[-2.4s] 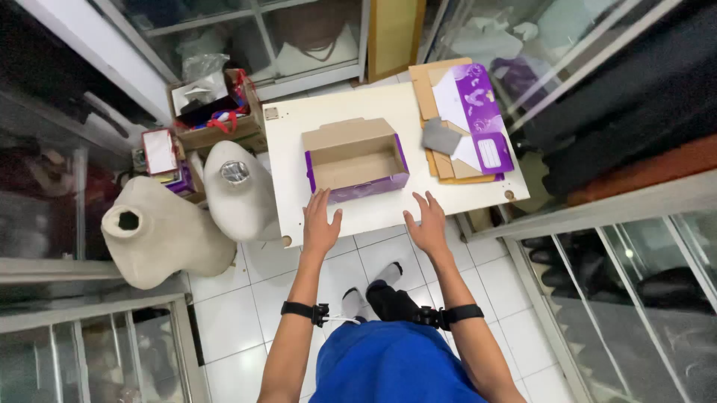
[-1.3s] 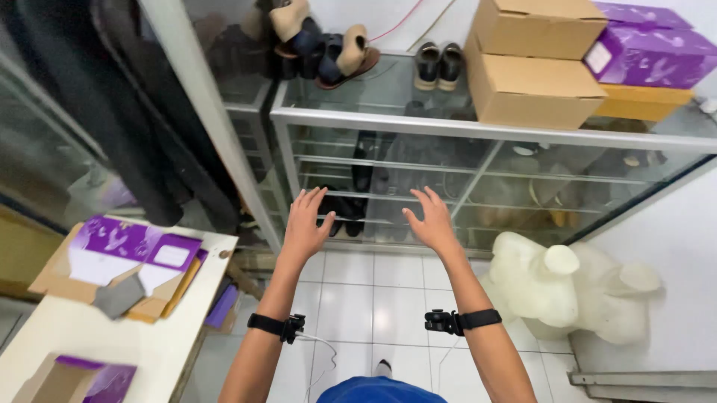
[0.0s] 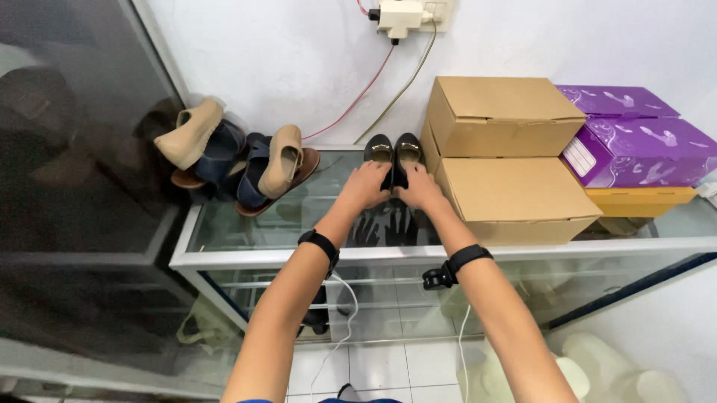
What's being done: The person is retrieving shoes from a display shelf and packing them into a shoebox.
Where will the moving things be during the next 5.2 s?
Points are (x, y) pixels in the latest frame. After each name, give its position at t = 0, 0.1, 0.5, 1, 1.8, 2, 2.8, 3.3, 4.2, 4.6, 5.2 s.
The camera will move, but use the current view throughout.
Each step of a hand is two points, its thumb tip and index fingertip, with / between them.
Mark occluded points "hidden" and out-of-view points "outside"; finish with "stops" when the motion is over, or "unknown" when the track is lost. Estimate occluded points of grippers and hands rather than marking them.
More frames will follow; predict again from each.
black loafer with gold buckle: (378, 159) (378, 163) (381, 173) (381, 179) (386, 162) (389, 159) (344, 236) (223, 395) outside outside outside
black loafer with gold buckle: (408, 158) (408, 162) (412, 172) (413, 178) (420, 160) (426, 159) (387, 232) (264, 370) outside outside outside
left hand: (390, 193)/(388, 164) (387, 199)/(384, 177) (386, 198)/(389, 181) (387, 204)/(390, 195) (388, 211)/(393, 198) (388, 212)/(392, 198) (360, 309)/(360, 280) outside outside outside outside
right hand: (396, 193)/(407, 162) (398, 193)/(410, 168) (399, 200)/(404, 192) (405, 204)/(405, 197) (413, 211)/(413, 194) (409, 212)/(416, 196) (384, 306)/(387, 297) outside outside outside outside

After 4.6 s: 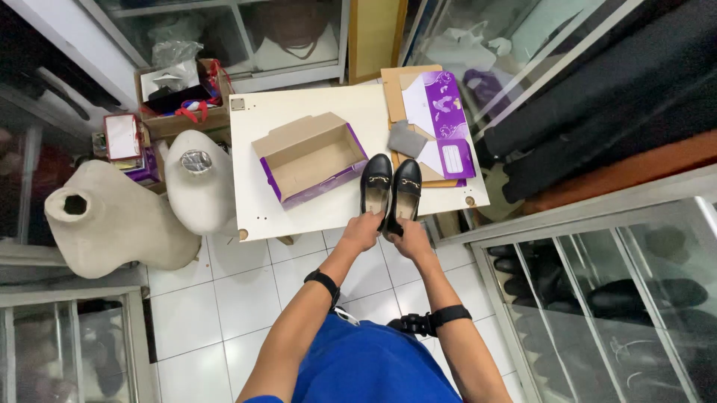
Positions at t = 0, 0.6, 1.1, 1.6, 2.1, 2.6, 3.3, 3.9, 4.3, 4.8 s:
open purple shoebox: (311, 160) (299, 169) (297, 179) (297, 179) (301, 165) (309, 136) (317, 135) (312, 147) (313, 145) (283, 123)
black loafer with gold buckle: (376, 188) (366, 164) (367, 140) (366, 126) stops
black loafer with gold buckle: (406, 194) (393, 176) (388, 157) stops
left hand: (377, 234)/(382, 217) (366, 217)/(370, 202) (368, 197)/(370, 179) (349, 166)/(350, 151) (292, 203)/(252, 197) (280, 166)/(259, 142) (272, 159)/(269, 143) (277, 173)/(267, 157) (289, 168)/(282, 148) (336, 171)/(338, 153)
right hand: (389, 236)/(394, 228) (379, 216)/(383, 207) (382, 193)/(382, 182) (366, 168)/(369, 159) (344, 170)/(343, 156) (330, 170)/(339, 164) (347, 166)/(355, 153) (344, 168)/(352, 156) (351, 174)/(359, 157) (387, 189)/(400, 175)

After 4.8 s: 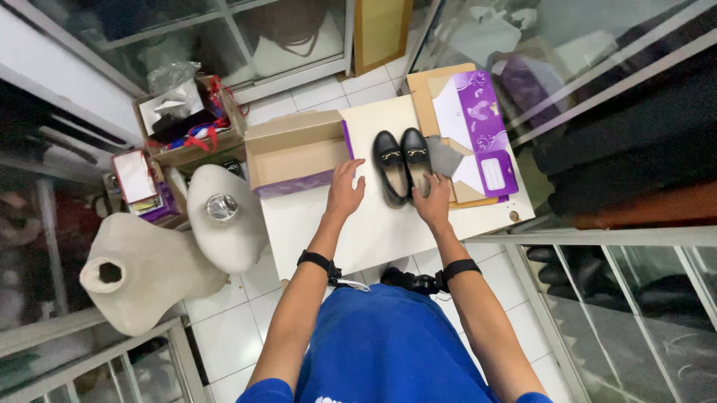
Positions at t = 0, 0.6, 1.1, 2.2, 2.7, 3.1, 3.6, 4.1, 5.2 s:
black loafer with gold buckle: (390, 167) (390, 167) (390, 167) (453, 133) (442, 139) (346, 134) (219, 98) (231, 136) (213, 143)
grey cleaning cloth: (445, 157) (496, 107) (515, 101) (526, 117) (509, 109) (397, 99) (249, 90) (207, 98) (210, 112)
left hand: (362, 178)/(362, 160) (416, 173)/(417, 154) (423, 184)/(416, 160) (407, 197)/(403, 184) (377, 176)/(365, 176) (326, 181)/(309, 167) (290, 180)/(280, 158) (277, 193)/(274, 182) (282, 191)/(277, 183)
right hand: (414, 189)/(426, 173) (432, 174)/(440, 160) (436, 164)/(440, 157) (456, 159)/(474, 143) (448, 141)/(453, 126) (379, 130)/(376, 115) (312, 154)/(317, 145) (305, 167)/(311, 159) (313, 175)/(319, 165)

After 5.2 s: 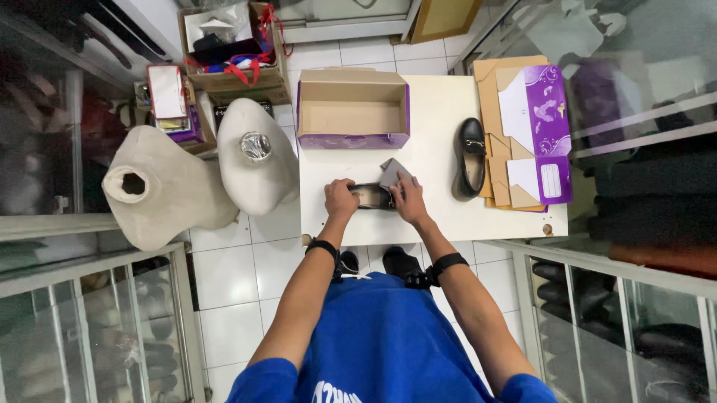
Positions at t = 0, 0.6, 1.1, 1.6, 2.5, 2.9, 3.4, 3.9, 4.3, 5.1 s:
black loafer with gold buckle: (374, 197) (379, 199) (378, 195) (374, 192) (375, 193) (375, 190) (373, 188) (371, 189) (377, 188) (389, 201)
grey cleaning cloth: (394, 175) (408, 188) (407, 181) (397, 180) (403, 187) (372, 179) (366, 176) (395, 180) (357, 178) (383, 180)
left hand: (357, 196)/(353, 185) (360, 198)/(351, 188) (361, 194)/(342, 182) (358, 189)/(339, 175) (358, 194)/(343, 181) (353, 192)/(338, 177) (352, 191)/(339, 176) (353, 189)/(339, 176) (355, 187)/(340, 175) (378, 189)/(368, 167)
right hand: (392, 186)/(399, 175) (400, 202)/(408, 194) (400, 192)/(403, 171) (396, 197)/(398, 173) (398, 206)/(401, 181) (369, 194)/(370, 172) (369, 180)/(364, 167) (394, 181)/(394, 164) (357, 183)/(354, 168) (386, 182)/(386, 170)

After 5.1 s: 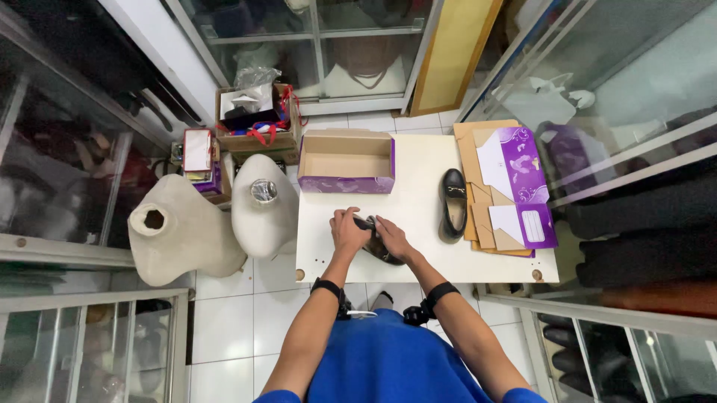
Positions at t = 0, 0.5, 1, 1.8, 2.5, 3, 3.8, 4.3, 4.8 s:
black loafer with gold buckle: (378, 242) (392, 238) (392, 209) (405, 217) (406, 213) (406, 212) (407, 219) (406, 224) (396, 228)
grey cleaning cloth: (374, 225) (400, 232) (404, 205) (413, 212) (413, 211) (416, 210) (428, 211) (428, 210) (423, 208)
left hand: (367, 231)/(358, 210) (394, 231)/(394, 201) (399, 207)/(397, 186) (406, 210)/(403, 186) (412, 218)/(395, 187) (414, 217)/(397, 186) (405, 241)/(395, 210) (407, 248)/(397, 215) (381, 247)/(378, 223)
right hand: (376, 226)/(378, 217) (398, 211)/(394, 213) (408, 195)/(405, 187) (418, 203)/(412, 190) (417, 203)/(405, 205) (422, 201)/(412, 187) (423, 212)/(428, 195) (418, 221)/(425, 201) (413, 218)/(418, 198)

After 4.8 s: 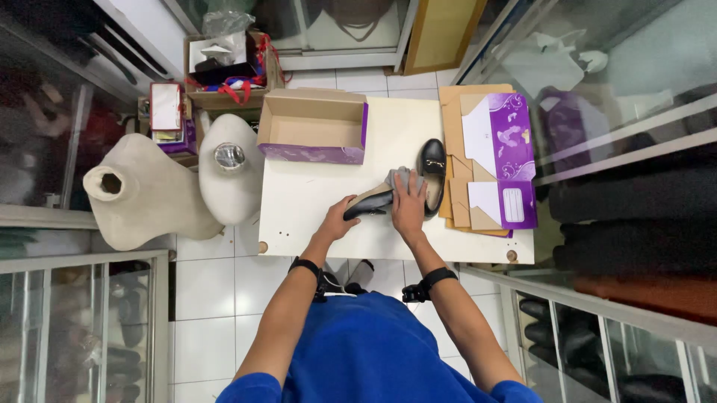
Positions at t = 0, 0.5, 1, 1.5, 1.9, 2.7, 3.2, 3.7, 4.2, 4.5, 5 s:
black loafer with gold buckle: (375, 201) (371, 192) (383, 196) (388, 188) (382, 185) (376, 185) (367, 176) (363, 175) (365, 188) (361, 191) (367, 199)
grey cleaning cloth: (403, 180) (391, 179) (397, 184) (398, 177) (391, 173) (388, 179) (380, 185) (377, 188) (368, 195) (365, 194) (391, 204)
left hand: (360, 221)/(357, 196) (380, 198)/(367, 178) (385, 187)/(379, 168) (394, 200)/(394, 165) (392, 198)/(384, 169) (386, 198)/(374, 167) (377, 180)/(356, 158) (374, 181)/(353, 158) (362, 203)/(343, 176) (354, 204)/(335, 177) (356, 208)/(344, 183)
right hand: (393, 191)/(398, 170) (390, 188)/(386, 177) (402, 177)/(395, 167) (410, 171)/(396, 158) (403, 162)/(388, 154) (399, 171)/(385, 159) (387, 187)/(388, 169) (382, 189)/(384, 168) (372, 190)/(368, 172) (365, 200)/(366, 177) (394, 211)/(394, 197)

